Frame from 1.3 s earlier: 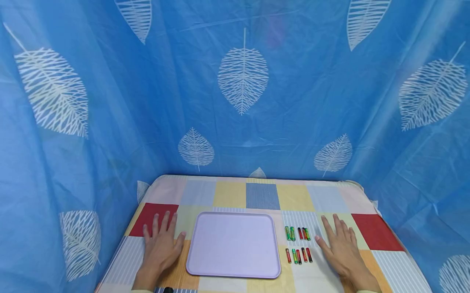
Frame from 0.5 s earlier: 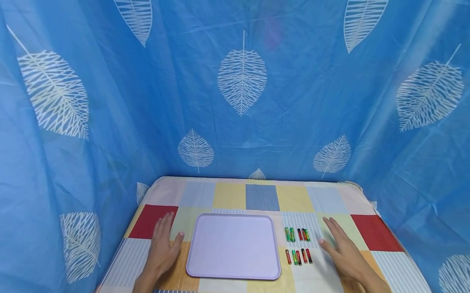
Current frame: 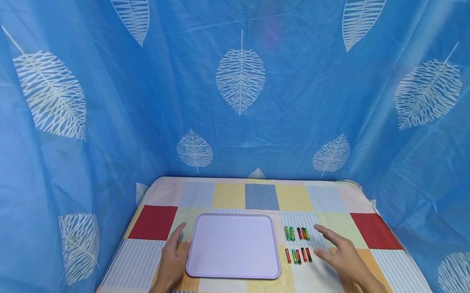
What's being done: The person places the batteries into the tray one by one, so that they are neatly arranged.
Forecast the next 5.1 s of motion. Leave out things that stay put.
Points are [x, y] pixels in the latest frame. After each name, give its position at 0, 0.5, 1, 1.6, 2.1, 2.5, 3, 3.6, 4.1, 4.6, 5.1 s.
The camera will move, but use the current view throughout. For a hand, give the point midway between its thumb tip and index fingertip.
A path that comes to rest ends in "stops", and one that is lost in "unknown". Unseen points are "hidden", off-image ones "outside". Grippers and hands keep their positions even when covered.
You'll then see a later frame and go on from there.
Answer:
red and black battery: [308, 255] [308, 255] [308, 254] [304, 249] [280, 234] [257, 226] [224, 226] [205, 234] [197, 241] stops
left hand: [188, 232] [195, 241] [193, 247] [191, 250] stops
right hand: [316, 239] [310, 252] [308, 256] [303, 250] [280, 234] [257, 226] [224, 226] [203, 234] [195, 242] [192, 242] [196, 239]

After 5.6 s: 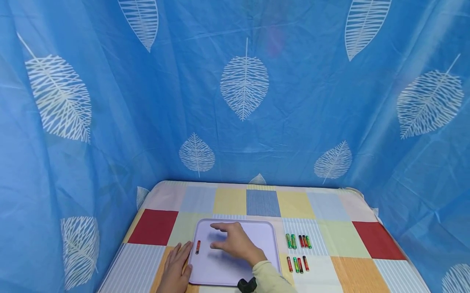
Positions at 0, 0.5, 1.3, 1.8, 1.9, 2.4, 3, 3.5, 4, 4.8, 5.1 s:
red and black battery: [305, 263] [305, 263] [305, 263] [305, 263] [305, 263] [305, 263] [305, 262] [305, 262] [298, 252] [262, 234] [251, 231]
right hand: [211, 237] [233, 232] [274, 236] [295, 247] [298, 249] [304, 260] [303, 265] [303, 264] [296, 252] [262, 235] [250, 231]

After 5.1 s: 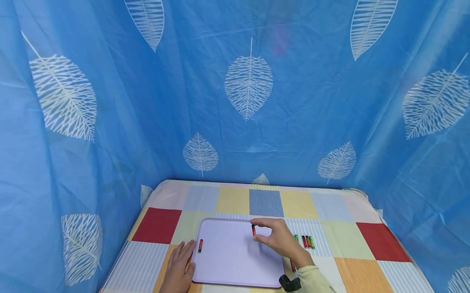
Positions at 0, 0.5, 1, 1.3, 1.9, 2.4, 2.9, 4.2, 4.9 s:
red and black battery: [254, 231] [232, 228] [218, 231] [210, 238] [203, 245] stops
right hand: [253, 231] [231, 228] [216, 231] [208, 238] [201, 244] [199, 246] [213, 241] [282, 248] [301, 263]

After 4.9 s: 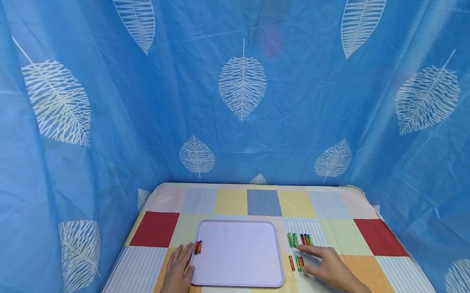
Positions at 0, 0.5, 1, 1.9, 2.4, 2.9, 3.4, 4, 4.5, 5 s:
red battery: [302, 263] [302, 263] [299, 256] [256, 238] [236, 236] [220, 235] [212, 238] [207, 243] [203, 245] [202, 246]
right hand: [299, 261] [300, 265] [297, 258] [257, 239] [236, 237] [219, 236] [210, 240] [204, 244] [200, 247] [200, 246]

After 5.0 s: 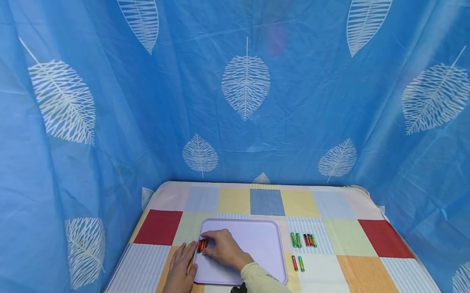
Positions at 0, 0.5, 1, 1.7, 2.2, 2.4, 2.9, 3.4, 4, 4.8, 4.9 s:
green battery: [301, 264] [301, 264] [301, 264] [301, 264] [301, 264] [301, 264] [301, 264] [301, 263] [302, 261] [283, 247] [280, 247]
right hand: [203, 245] [211, 242] [226, 240] [257, 247] [278, 256] [287, 257] [299, 265] [300, 267] [300, 264] [283, 249] [280, 248]

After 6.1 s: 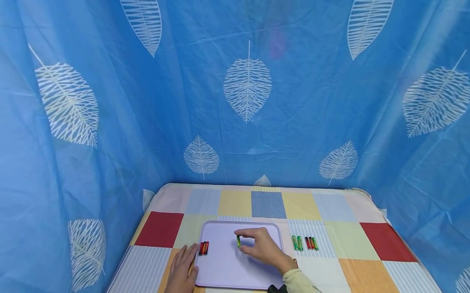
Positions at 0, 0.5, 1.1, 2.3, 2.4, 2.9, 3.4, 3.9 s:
green battery: [239, 242] [221, 242] [213, 246] [210, 249] stops
right hand: [239, 243] [220, 243] [211, 247] [210, 247] [211, 247] [221, 245] [233, 249] [252, 255]

